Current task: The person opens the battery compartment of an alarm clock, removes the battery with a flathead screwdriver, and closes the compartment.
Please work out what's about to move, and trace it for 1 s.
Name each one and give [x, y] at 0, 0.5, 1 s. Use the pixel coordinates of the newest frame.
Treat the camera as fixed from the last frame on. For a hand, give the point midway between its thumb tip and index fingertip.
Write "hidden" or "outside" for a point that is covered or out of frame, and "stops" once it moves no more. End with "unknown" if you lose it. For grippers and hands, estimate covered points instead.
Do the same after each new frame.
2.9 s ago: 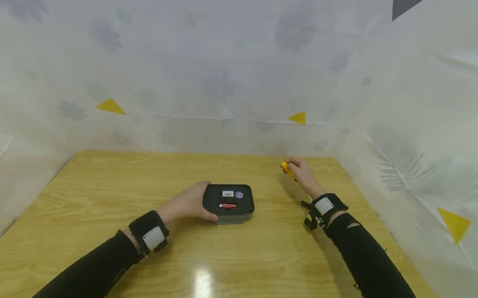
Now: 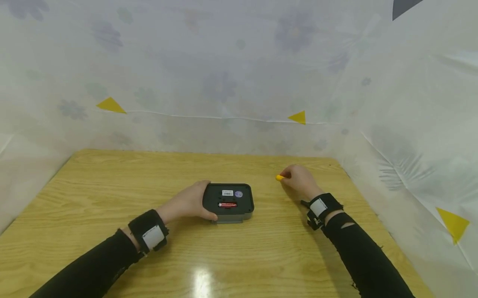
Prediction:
right hand: [283, 179] [277, 172] [255, 175]

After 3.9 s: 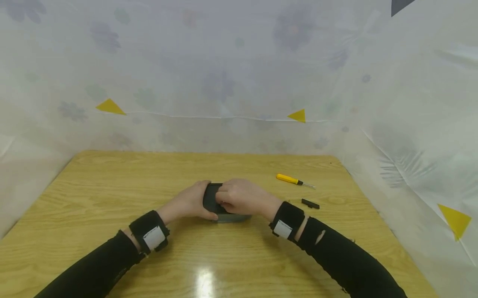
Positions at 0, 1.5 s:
right hand: [223, 205] [238, 204]

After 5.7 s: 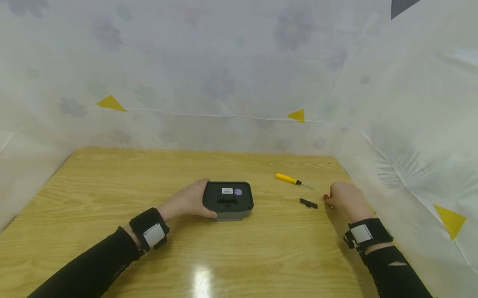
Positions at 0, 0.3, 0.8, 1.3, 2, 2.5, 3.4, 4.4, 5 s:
black battery compartment cover: [308, 203] [308, 203] [308, 203] [308, 203] [306, 202] [306, 203] [304, 202] [277, 189] [246, 188]
right hand: [333, 202] [333, 202] [333, 205] [330, 201] [310, 206] [308, 208] [310, 206] [282, 194] [252, 189]

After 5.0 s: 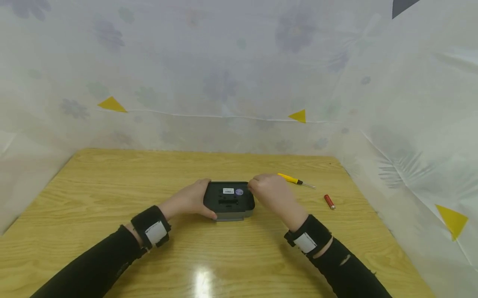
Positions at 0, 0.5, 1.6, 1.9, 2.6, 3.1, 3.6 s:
black battery compartment cover: [247, 188] [228, 194] [223, 200] stops
right hand: [253, 189] [238, 196] [232, 205] stops

